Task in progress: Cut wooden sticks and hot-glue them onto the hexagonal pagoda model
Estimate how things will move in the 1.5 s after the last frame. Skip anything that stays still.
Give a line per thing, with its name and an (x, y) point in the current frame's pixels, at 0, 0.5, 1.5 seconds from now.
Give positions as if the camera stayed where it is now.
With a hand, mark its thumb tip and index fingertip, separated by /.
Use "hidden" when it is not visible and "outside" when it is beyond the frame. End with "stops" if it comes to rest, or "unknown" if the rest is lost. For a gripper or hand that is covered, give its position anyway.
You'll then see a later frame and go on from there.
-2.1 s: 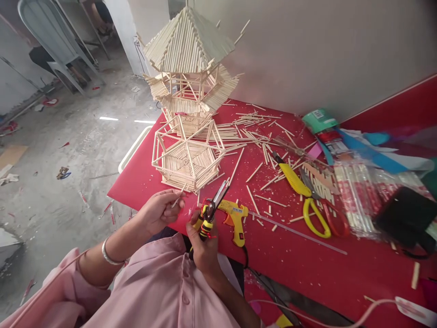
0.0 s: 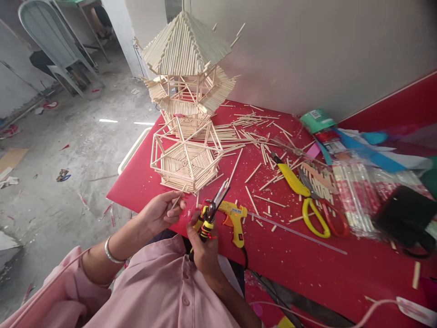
yellow and black pliers: (210, 212) (210, 213) (198, 235)
left hand: (182, 193)/(182, 201) (182, 194)/(181, 199) (183, 202)/(178, 207)
right hand: (190, 223)/(196, 214) (190, 223)/(196, 215) (190, 252)/(192, 223)

